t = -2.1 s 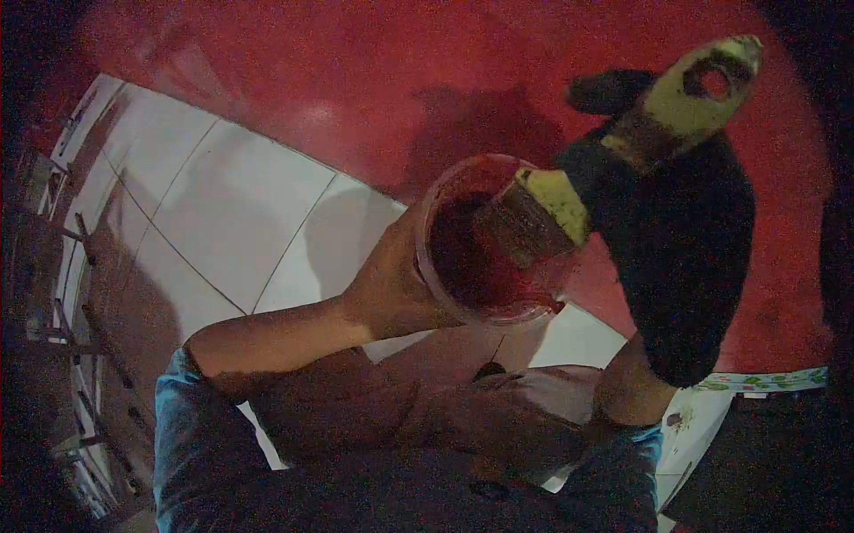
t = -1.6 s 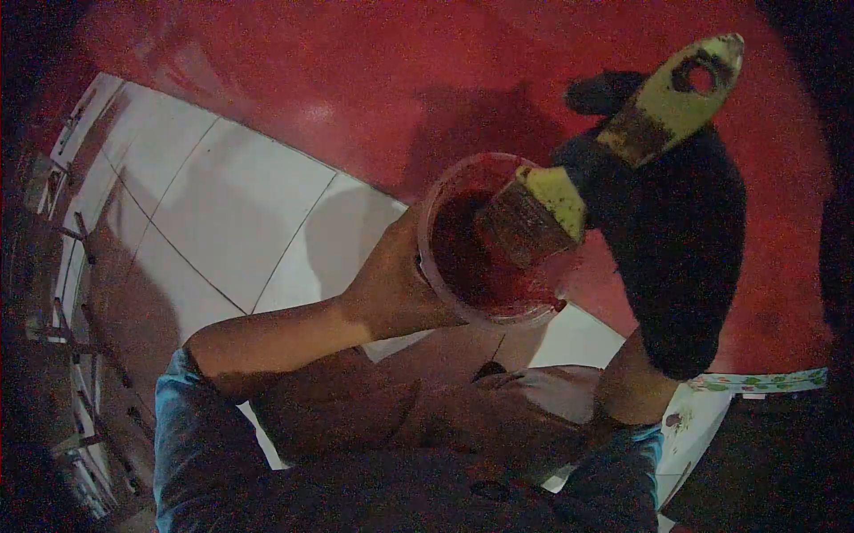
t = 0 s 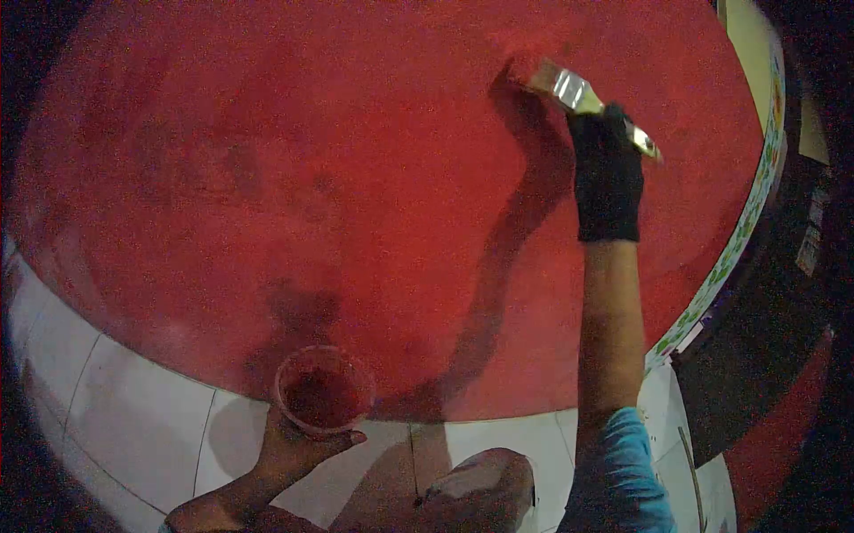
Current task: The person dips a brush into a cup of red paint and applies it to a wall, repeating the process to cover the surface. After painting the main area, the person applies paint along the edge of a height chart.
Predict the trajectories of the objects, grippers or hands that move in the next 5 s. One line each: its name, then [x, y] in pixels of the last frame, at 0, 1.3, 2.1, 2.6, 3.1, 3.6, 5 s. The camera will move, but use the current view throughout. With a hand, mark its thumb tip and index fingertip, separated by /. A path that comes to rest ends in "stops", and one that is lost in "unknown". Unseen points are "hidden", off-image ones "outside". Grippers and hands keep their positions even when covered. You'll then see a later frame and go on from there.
clear plastic cup of red paint: [323, 393] [342, 420] [361, 447] hidden hidden hidden hidden
yellow-handled paintbrush: [587, 101] [590, 37] [650, 59] [660, 47] [669, 315] [737, 176] hidden
left hand: [362, 444]/[317, 380] [379, 468]/[326, 391] [267, 395]/[348, 379] unknown
right hand: [598, 124]/[589, 117] [579, 47]/[577, 36] [629, 68]/[616, 72] [660, 45]/[656, 50] [666, 322]/[650, 315] [743, 173]/[732, 175] unknown

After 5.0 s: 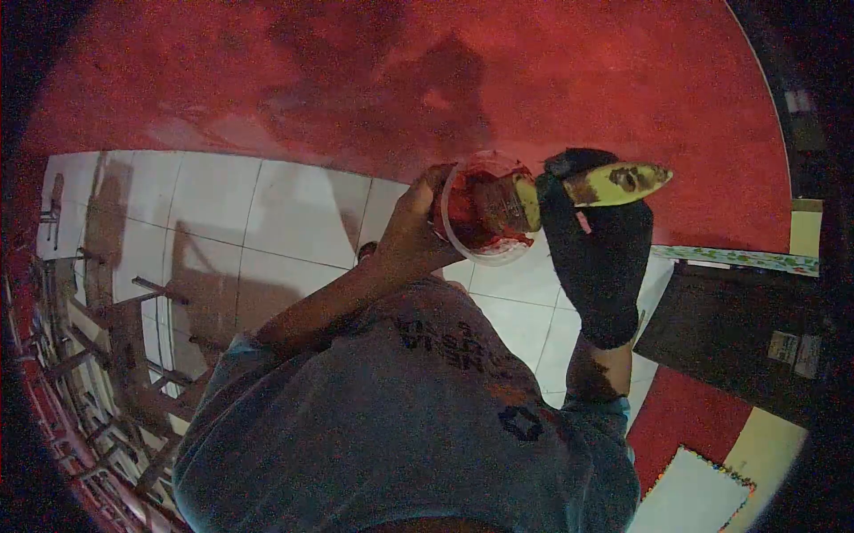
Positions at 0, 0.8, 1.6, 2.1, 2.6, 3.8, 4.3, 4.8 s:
clear plastic cup of red paint: [480, 209] [485, 167] [494, 134] [451, 125] [443, 100] [439, 107] [433, 109] [473, 130]
yellow-handled paintbrush: [550, 197] [584, 177] [664, 118] [670, 133] [642, 146] [623, 122] [556, 104] [593, 92]
left hand: [468, 198]/[469, 170] [487, 203]/[469, 134] [522, 180]/[486, 109] [481, 162]/[455, 125] [476, 149]/[453, 90] [470, 154]/[441, 97] [463, 154]/[429, 87] [479, 158]/[465, 99]
right hand: [551, 194]/[557, 170] [599, 197]/[608, 173] [667, 138]/[670, 137] [658, 140]/[658, 134] [599, 136]/[595, 135] [603, 133]/[607, 131] [559, 121]/[565, 112] [610, 86]/[621, 75]

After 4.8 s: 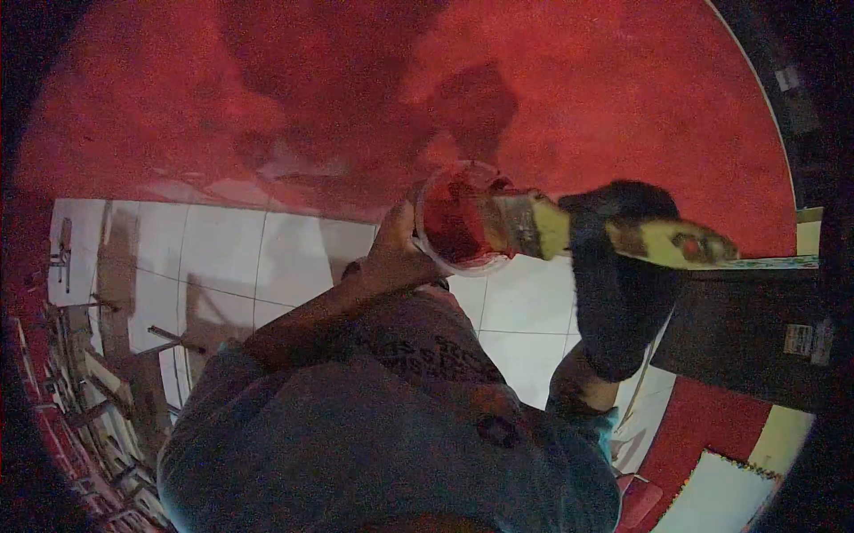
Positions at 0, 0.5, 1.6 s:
clear plastic cup of red paint: [463, 220] [474, 226] [481, 196]
yellow-handled paintbrush: [574, 231] [541, 213] [566, 198]
left hand: [470, 251]/[453, 184] [477, 246]/[459, 183] [490, 246]/[455, 163]
right hand: [593, 222]/[607, 204] [538, 206]/[544, 187] [561, 220]/[584, 194]

